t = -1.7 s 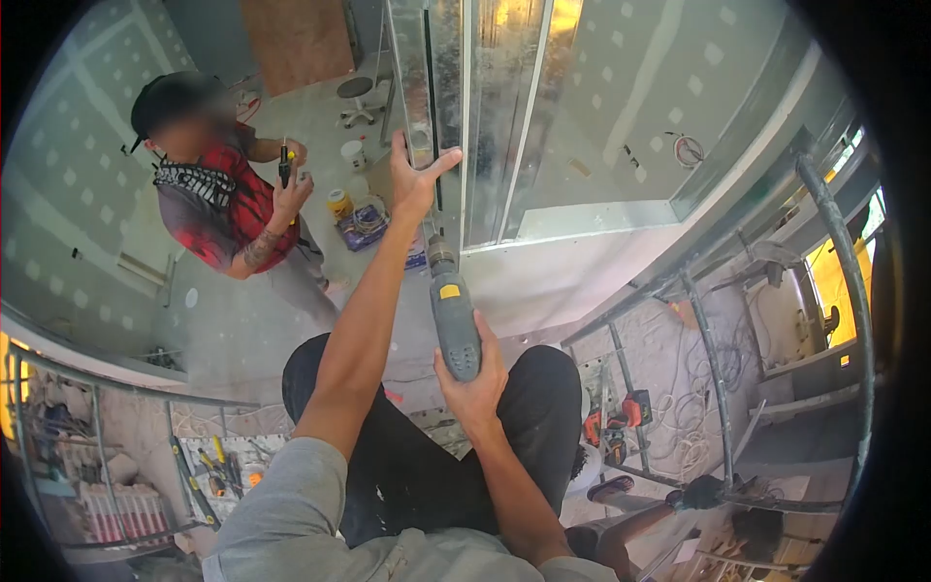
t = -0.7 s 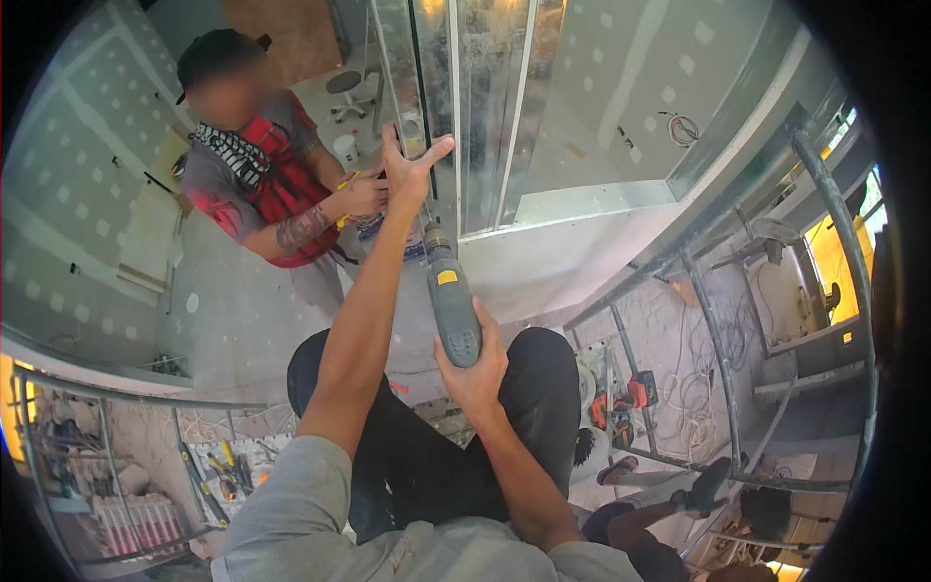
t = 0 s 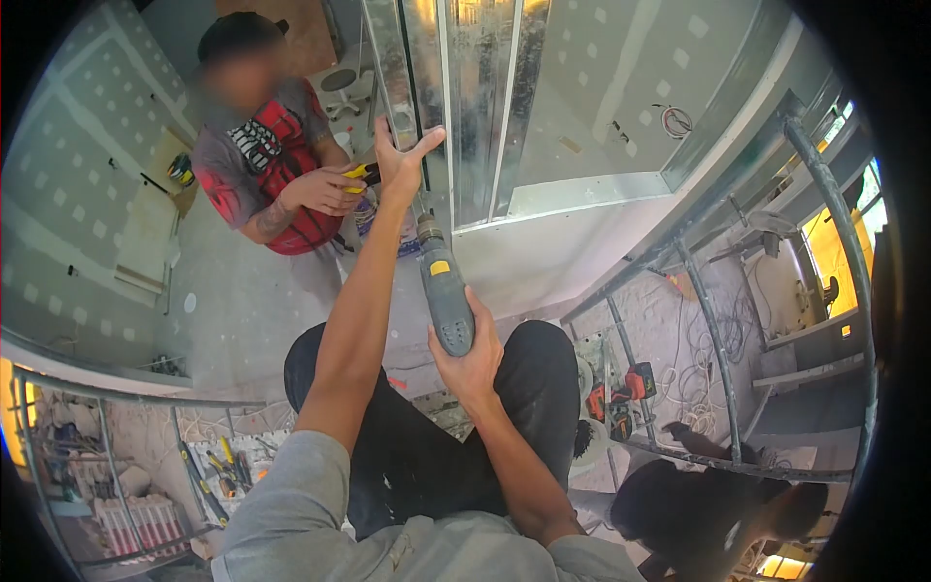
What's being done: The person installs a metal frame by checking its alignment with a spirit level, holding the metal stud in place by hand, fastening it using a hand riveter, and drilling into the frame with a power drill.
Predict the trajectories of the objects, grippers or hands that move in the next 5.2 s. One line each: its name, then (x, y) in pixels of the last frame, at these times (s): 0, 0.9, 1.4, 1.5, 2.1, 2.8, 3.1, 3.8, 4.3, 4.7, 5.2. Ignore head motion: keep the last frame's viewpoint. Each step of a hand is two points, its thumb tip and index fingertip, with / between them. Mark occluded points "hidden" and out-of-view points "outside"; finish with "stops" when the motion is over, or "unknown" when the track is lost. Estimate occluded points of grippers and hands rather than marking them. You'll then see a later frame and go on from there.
grey corded power drill: (444, 291) (456, 289) (612, 278) (614, 243) (534, 181) (532, 186) (533, 185) (540, 187) (549, 188) stops
black hand riveter with yellow grips: (361, 176) (361, 176) (361, 176) (361, 176) (361, 176) (361, 176) (361, 176) (361, 176) (361, 176) (361, 176) (422, 294)
left hand: (443, 131)/(406, 114) (445, 132)/(398, 111) (438, 134)/(390, 116) (438, 133)/(391, 116) (444, 132)/(410, 113) (445, 131)/(408, 111) (443, 133)/(407, 115) (448, 132)/(408, 113) (446, 132)/(410, 111) (448, 133)/(411, 110) (355, 291)/(382, 258)
right hand: (433, 329)/(474, 291) (448, 332)/(486, 293) (579, 320)/(626, 281) (580, 275)/(638, 241) (524, 221)/(538, 170) (534, 222)/(529, 170) (533, 227)/(536, 170) (533, 207)/(552, 175) (551, 176)/(566, 184) (565, 169)/(558, 190) (594, 185)/(590, 198)

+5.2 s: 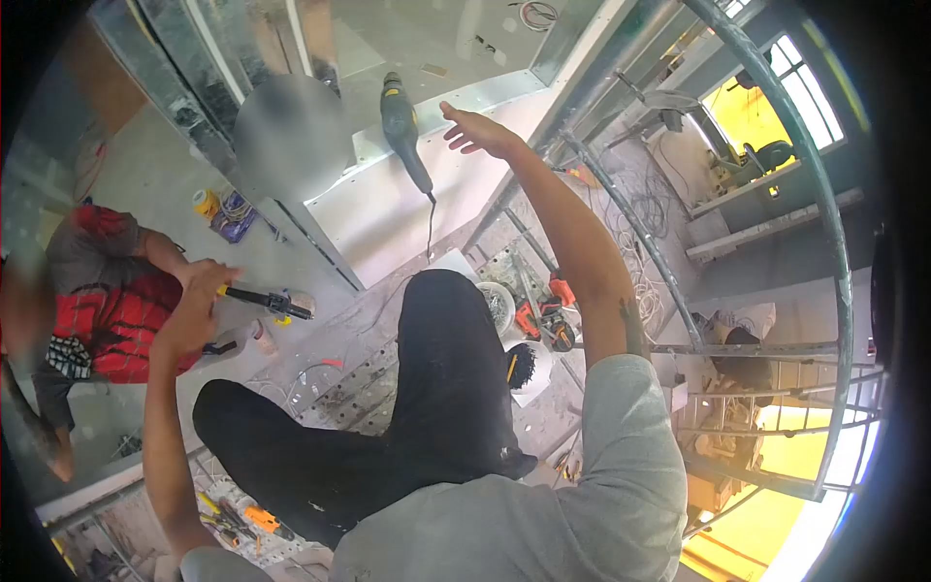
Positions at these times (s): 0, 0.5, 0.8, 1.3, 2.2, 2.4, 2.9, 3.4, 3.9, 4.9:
black hand riveter with yellow grips: (268, 301) (293, 311) (310, 335) (281, 347) (265, 325) (260, 311) (256, 281) (257, 285) (278, 289) (205, 298)
left hand: (221, 314)/(232, 269) (268, 321)/(271, 305) (313, 333)/(307, 321) (302, 331)/(295, 320) (293, 318)/(279, 313) (283, 314)/(271, 313) (271, 298)/(268, 306) (276, 300)/(273, 308) (311, 328)/(306, 327) (205, 299)/(198, 293)
right hand: (443, 101)/(447, 117) (489, 227)/(492, 227) (498, 319)/(502, 315) (495, 309)/(499, 305) (317, 255)/(314, 246) (354, 214)/(353, 207) (341, 213)/(342, 206) (341, 215)/(345, 207) (300, 264)/(346, 199) (254, 223)/(255, 202)

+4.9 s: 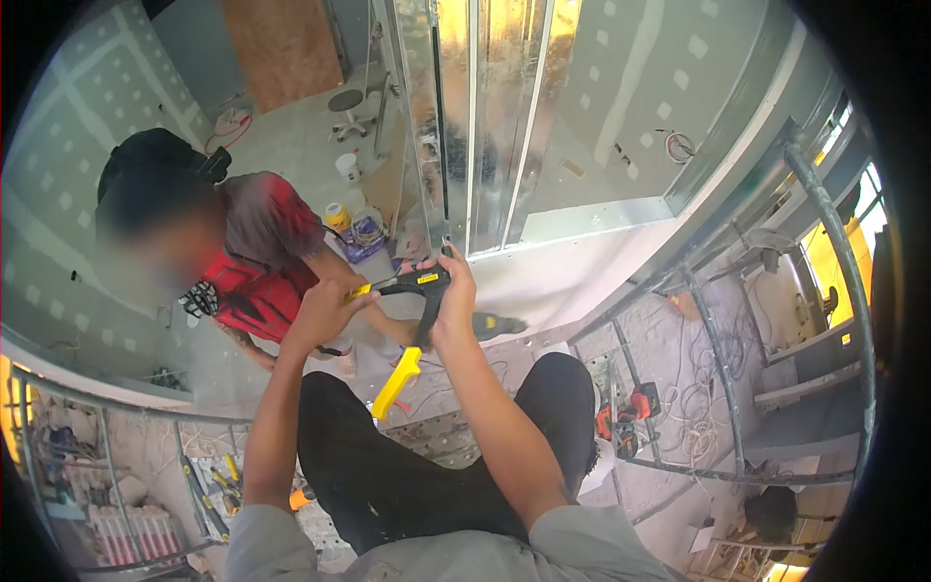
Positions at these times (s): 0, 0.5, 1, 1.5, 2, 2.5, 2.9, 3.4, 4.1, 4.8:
black hand riveter with yellow grips: (415, 298) (408, 295) (437, 292) (444, 287) (430, 290) (422, 287) (417, 283) stops
left hand: (372, 299)/(361, 291) (373, 291)/(361, 289) (409, 303)/(409, 291) (406, 210)/(418, 209) (395, 243)/(407, 246) (383, 293)/(386, 305) (377, 291)/(388, 294) (378, 287)/(390, 293) (381, 286)/(393, 301) (387, 292)/(388, 302)
right hand: (443, 259)/(443, 242) (433, 254)/(434, 238) (441, 256)/(445, 236) (435, 255)/(444, 231) (439, 245)/(455, 242) (412, 279)/(412, 272) (407, 256)/(401, 272) stops

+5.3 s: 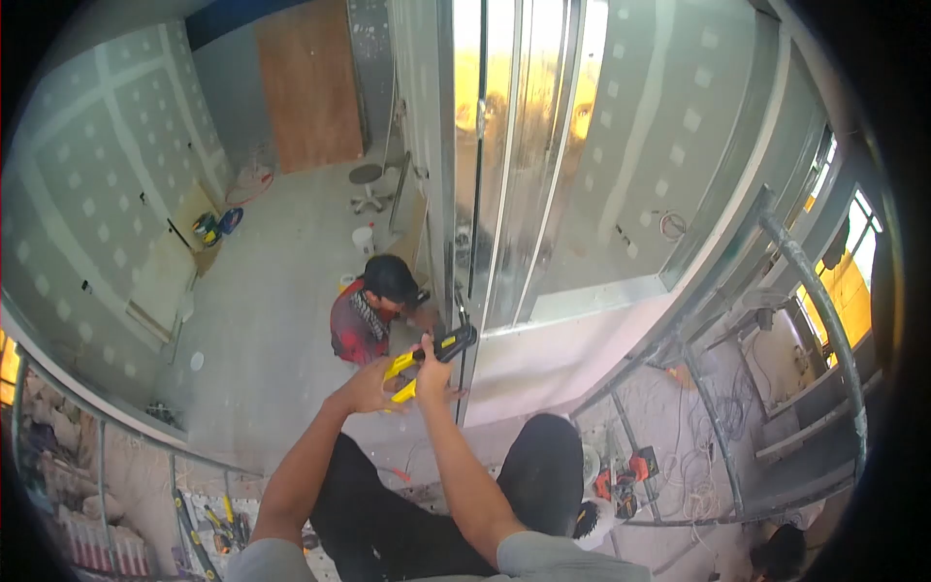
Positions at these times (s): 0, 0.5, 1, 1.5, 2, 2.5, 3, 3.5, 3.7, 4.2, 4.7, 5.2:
black hand riveter with yellow grips: (432, 356) (446, 363) (679, 422) (660, 447) (562, 413) (510, 423) (435, 425) (445, 415) (466, 407) (462, 411) (458, 416) (470, 411)
small silver blind rivet: hidden hidden hidden hidden hidden hidden hidden (589, 427) (552, 390) stops
left hand: (408, 407)/(400, 364) (410, 391)/(407, 352) (502, 124)/(440, 101) (500, 130)/(446, 102) (462, 150)/(429, 116) (492, 443)/(483, 445) (425, 429)/(416, 420) (436, 420)/(423, 412) (454, 412)/(439, 407) (447, 414)/(438, 408) (443, 418)/(429, 411) (456, 414)/(441, 407)
right hand: (425, 335)/(424, 344) (448, 333)/(443, 348) (661, 419)/(665, 422) (651, 455)/(655, 455) (559, 430)/(556, 439) (546, 451)/(542, 447) (575, 463)/(574, 461) (592, 438)/(593, 430) (568, 391)/(563, 385) (589, 455)/(587, 458) (575, 459)/(574, 459) (567, 400)/(567, 391)

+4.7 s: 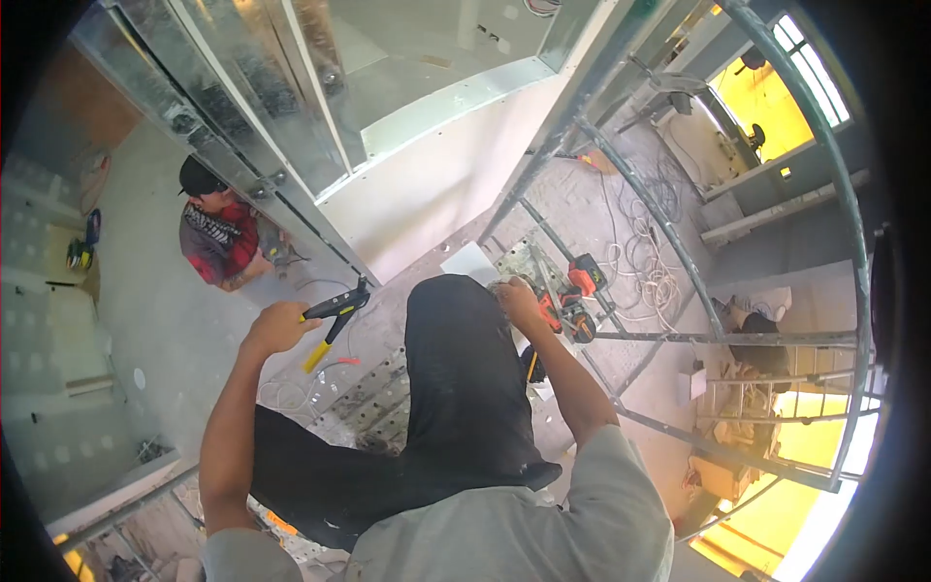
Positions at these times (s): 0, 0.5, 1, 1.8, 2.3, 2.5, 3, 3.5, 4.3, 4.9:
grey corded power drill: (274, 247) (274, 247) (274, 247) hidden hidden hidden (291, 464) (290, 461) (258, 533) (204, 564)
black hand riveter with yellow grips: (335, 311) (341, 301) (351, 290) (234, 340) (222, 413) (236, 407) (263, 349) (238, 322) (233, 294) (233, 294)
small silver blind rivet: (435, 237) (438, 238) (375, 237) hidden hidden hidden hidden hidden hidden hidden
left hand: (317, 325)/(301, 322) (326, 315)/(310, 311) (334, 307)/(318, 309) (226, 371)/(216, 364) (227, 437)/(218, 430) (235, 433)/(219, 419) (313, 471)/(299, 476) (322, 460)/(300, 472) (298, 538)/(279, 514) (226, 580)/(196, 544)
right hand: (501, 296)/(501, 295) (454, 241)/(450, 229) (377, 229)/(371, 221) (340, 281)/(322, 255) (228, 401)/(207, 385) (246, 387)/(237, 382) (273, 332)/(266, 326) (248, 313)/(245, 304) (278, 554)/(214, 517) outside/(186, 553)

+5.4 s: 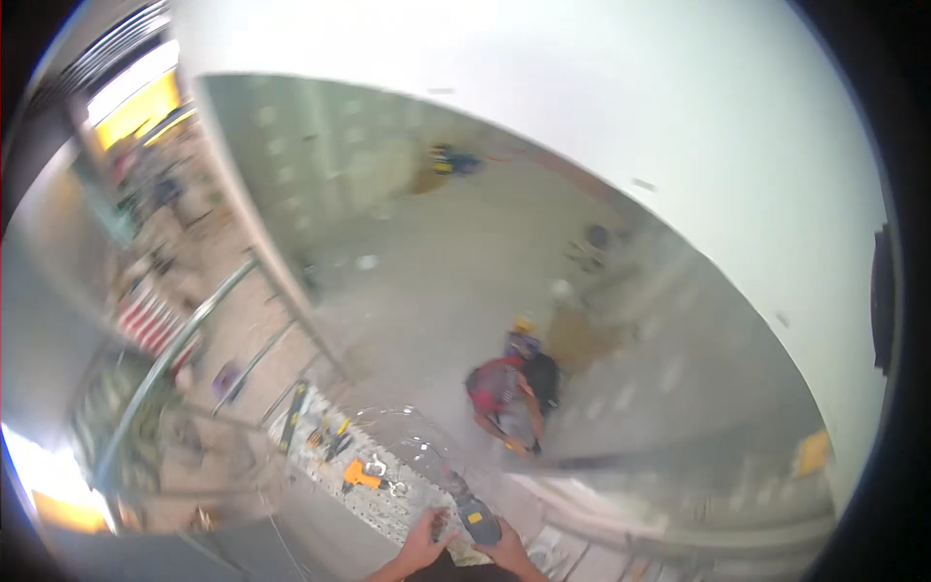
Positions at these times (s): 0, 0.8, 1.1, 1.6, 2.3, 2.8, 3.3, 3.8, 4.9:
grey corded power drill: (476, 517) (591, 568) (612, 573) (613, 560) (611, 540) stops
left hand: (458, 537)/(452, 518) (604, 534)/(596, 548) (633, 527)/(621, 551) (652, 411)/(651, 426) (685, 419)/(689, 417) (672, 402)/(679, 409) (671, 403)/(678, 409) (679, 409)/(683, 412) (667, 412)/(672, 408)
right hand: (470, 546)/(488, 519) outside/(590, 570) outside/(622, 578) (594, 570)/(613, 570) (594, 549)/(608, 548) (595, 545)/(610, 544) (592, 549)/(609, 547) (592, 542)/(608, 542) (596, 544)/(621, 542)

